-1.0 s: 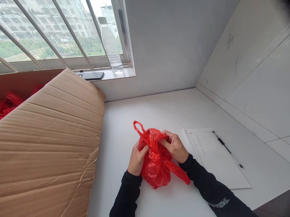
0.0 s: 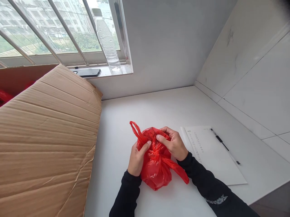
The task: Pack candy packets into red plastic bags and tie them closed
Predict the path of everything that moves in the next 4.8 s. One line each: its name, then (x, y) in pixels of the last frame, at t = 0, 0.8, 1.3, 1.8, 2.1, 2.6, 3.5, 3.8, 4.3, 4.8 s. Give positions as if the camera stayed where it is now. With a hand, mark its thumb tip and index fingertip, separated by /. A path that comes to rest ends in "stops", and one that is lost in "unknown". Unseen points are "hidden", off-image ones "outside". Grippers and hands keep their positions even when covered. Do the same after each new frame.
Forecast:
tied red plastic bag of candy: (155, 160) (155, 161) (155, 158) (155, 159) (154, 158) (155, 151) (155, 154) (155, 152) (152, 138) (149, 138)
left hand: (152, 141)/(152, 140) (153, 143)/(153, 140) (152, 141)/(153, 138) (150, 141)/(152, 139) (149, 140)/(150, 138) (150, 142)/(147, 131) (152, 143)/(151, 137) (150, 141)/(150, 135) (152, 143)/(148, 132) (145, 144)/(142, 129)
right hand: (157, 136)/(157, 136) (155, 138)/(155, 139) (158, 134)/(155, 137) (160, 132)/(153, 136) (159, 134)/(152, 132) (161, 130)/(158, 128) (155, 136)/(157, 129) (159, 132)/(157, 131) (164, 126)/(161, 120) (159, 131)/(155, 129)

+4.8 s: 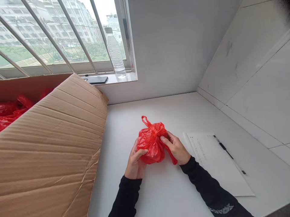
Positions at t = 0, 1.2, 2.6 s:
left hand: (149, 148)/(146, 133) (145, 141)/(150, 140) (150, 145)/(149, 137)

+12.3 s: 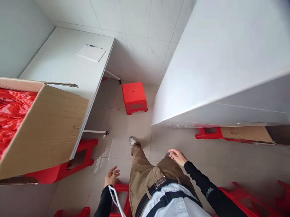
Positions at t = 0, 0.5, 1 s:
right hand: (169, 153)/(169, 153) (233, 169)/(229, 169) (252, 149)/(247, 150)

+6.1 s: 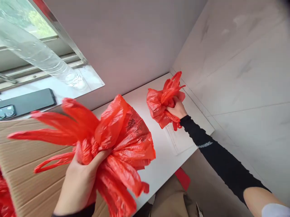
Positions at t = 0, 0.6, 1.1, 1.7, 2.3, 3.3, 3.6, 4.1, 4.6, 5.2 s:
large bunch of tied red bags: (111, 148) (123, 112) (138, 132) stops
smaller bunch of tied red bags: (165, 104) (150, 97) (162, 113) stops
tied red plastic bag of candy: hidden (107, 120) (111, 129) (111, 134) (133, 146) (150, 145) (148, 144) (148, 150) (151, 155) (155, 150)
white notepad: (180, 139) (180, 139) (180, 137) (185, 131) stops
left hand: (111, 144)/(102, 136) (129, 108)/(108, 109) (128, 132)/(116, 130) (136, 134)/(133, 131) (149, 147)/(147, 142) (145, 151)/(138, 145) (141, 151)/(136, 145) (141, 153)/(138, 146) (144, 153)/(143, 147) (146, 152)/(148, 144)
right hand: (165, 107)/(168, 101) (151, 97)/(155, 86) (168, 142)/(166, 131) (166, 144)/(161, 140) (161, 144)/(157, 140) (161, 135)/(157, 134) (159, 138)/(154, 134) (158, 148)/(155, 144) (155, 150)/(150, 147) (156, 140)/(155, 140)

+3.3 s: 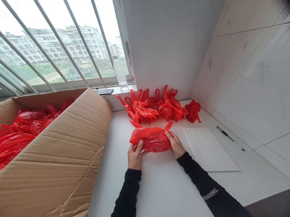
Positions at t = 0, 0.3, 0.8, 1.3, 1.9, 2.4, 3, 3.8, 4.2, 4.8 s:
tied red plastic bag of candy: (151, 139) (149, 137) (146, 141) (148, 151) (155, 146) (154, 143) (153, 145) (148, 142) (146, 142) (146, 139)
left hand: (143, 141)/(141, 138) (139, 139)/(139, 138) (139, 141)/(140, 137) (141, 143)/(144, 141) (144, 141)/(149, 138) (150, 145)/(148, 140) (143, 143)/(144, 140) (151, 146)/(145, 136) (143, 143)/(142, 136) (145, 144)/(142, 137)
right hand: (166, 131)/(163, 134) (162, 134)/(160, 131) (158, 143)/(157, 139) (153, 144)/(150, 142) (159, 136)/(158, 139) (159, 136)/(157, 132) (155, 143)/(156, 140) (154, 144)/(155, 136) (155, 143)/(153, 139) (152, 145)/(152, 139)

